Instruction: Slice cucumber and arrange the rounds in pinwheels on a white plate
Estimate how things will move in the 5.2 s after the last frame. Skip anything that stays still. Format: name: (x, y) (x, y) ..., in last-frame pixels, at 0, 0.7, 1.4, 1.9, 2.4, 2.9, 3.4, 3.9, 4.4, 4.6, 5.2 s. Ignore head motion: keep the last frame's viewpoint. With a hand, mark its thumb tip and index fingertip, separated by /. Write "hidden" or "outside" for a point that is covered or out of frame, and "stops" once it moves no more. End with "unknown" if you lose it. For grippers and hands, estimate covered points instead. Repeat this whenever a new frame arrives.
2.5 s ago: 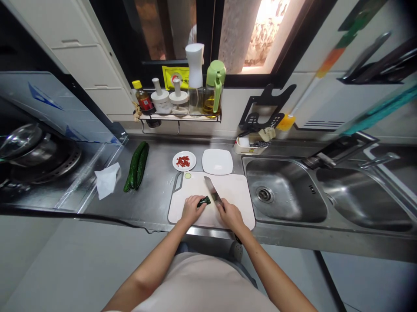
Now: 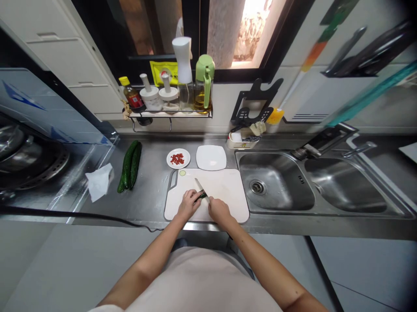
right hand: (211, 204)/(210, 203) (211, 204)/(210, 203) (212, 206)/(211, 205) (210, 203)/(209, 202) (208, 199)/(206, 198) (213, 209)/(212, 209) (210, 202)/(208, 202) (207, 198)/(206, 197) (218, 206)/(217, 205) (220, 204)/(218, 198) (219, 205)/(217, 196)

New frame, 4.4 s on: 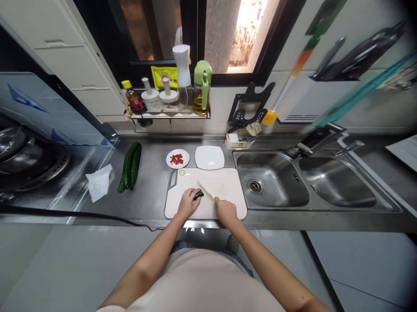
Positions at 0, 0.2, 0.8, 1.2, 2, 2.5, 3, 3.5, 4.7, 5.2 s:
small thin cucumber scrap: hidden (210, 193) (210, 193) (202, 194) (158, 153) stops
left hand: (199, 197)/(201, 189) (198, 197)/(199, 190) (198, 190)/(201, 182) (202, 196)/(203, 193) (161, 165)/(158, 161) (197, 193)/(200, 190) stops
right hand: (217, 204)/(216, 203) (219, 201)/(217, 196) (218, 202)/(216, 194) (213, 205)/(210, 196) (223, 199)/(221, 197) (215, 199)/(216, 201) (213, 199)/(214, 200) (211, 199)/(212, 200) (215, 208)/(214, 209) (211, 202)/(211, 203)

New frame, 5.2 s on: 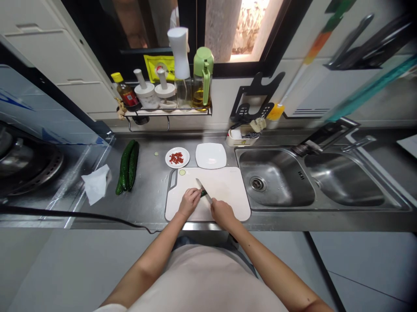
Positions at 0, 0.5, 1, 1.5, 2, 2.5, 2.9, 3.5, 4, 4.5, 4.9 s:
right hand: (213, 204)/(213, 204) (215, 209)/(214, 210) (216, 208)/(214, 208) (210, 201)/(209, 201) (215, 208)/(213, 208) (211, 202)/(210, 202) (209, 199)/(208, 199) (209, 200)/(208, 200) (213, 206)/(212, 206) (208, 198)/(206, 197) (212, 205)/(211, 204)

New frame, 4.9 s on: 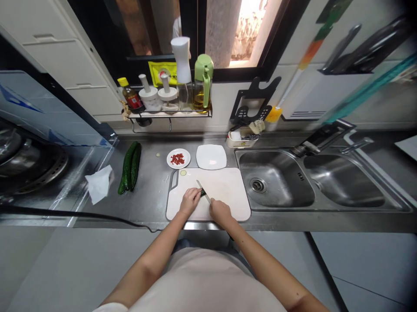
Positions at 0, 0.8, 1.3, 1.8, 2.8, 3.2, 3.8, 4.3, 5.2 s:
kitchen knife with black handle: (208, 198) (205, 193) (206, 196) (214, 197) (219, 200) (222, 199) (223, 197) stops
round cucumber slice: hidden hidden hidden hidden (210, 192) (206, 188) (186, 173) stops
left hand: (200, 193)/(203, 191) (200, 193)/(203, 191) (200, 193)/(202, 190) (199, 193)/(201, 189) (212, 194)/(212, 190) (206, 188)/(205, 188) (186, 173)/(185, 173) (186, 176)/(186, 173) (186, 180)/(187, 179)
right hand: (213, 205)/(212, 204) (210, 200)/(209, 200) (213, 203)/(210, 202) (219, 204)/(219, 204) (224, 202)/(220, 193) (229, 206)/(227, 196) (235, 206)/(232, 197) (235, 206)/(232, 198) (231, 200)/(230, 198)

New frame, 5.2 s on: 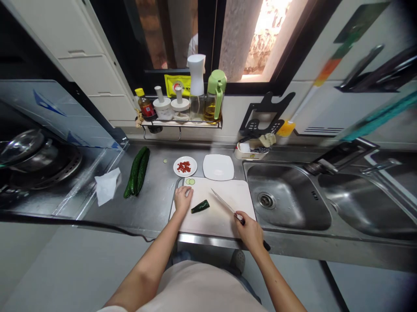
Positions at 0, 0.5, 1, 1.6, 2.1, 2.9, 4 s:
kitchen knife with black handle: (228, 208) (228, 200) (213, 204) (212, 206) (214, 210) (215, 212) (215, 215)
left hand: (191, 189)/(192, 188) (207, 209)/(205, 201) stops
right hand: (237, 216)/(236, 213) (230, 211)/(229, 211) (219, 214)/(219, 213) (218, 217)/(218, 216) (220, 221)/(218, 220) (221, 224)/(220, 223) (221, 226)/(219, 224)

